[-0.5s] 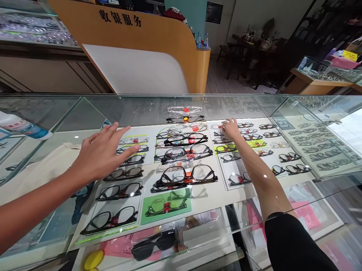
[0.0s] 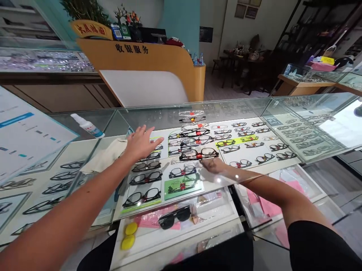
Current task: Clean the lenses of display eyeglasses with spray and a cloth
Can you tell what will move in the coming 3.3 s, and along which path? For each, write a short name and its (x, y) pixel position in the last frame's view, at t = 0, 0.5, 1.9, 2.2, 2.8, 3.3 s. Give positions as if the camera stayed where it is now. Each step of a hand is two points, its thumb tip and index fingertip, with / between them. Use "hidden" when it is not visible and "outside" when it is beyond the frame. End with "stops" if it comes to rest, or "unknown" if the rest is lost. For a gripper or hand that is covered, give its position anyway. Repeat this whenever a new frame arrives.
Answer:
bunch of black eyeglasses with red tags: (198, 149) (198, 149) (199, 148) (219, 176) (235, 225) (232, 194)
left hand: (162, 136)/(153, 128) (199, 154)/(198, 147) (201, 155)/(197, 155) (220, 186)/(210, 180) (236, 233)/(229, 230) (232, 201)/(228, 202)

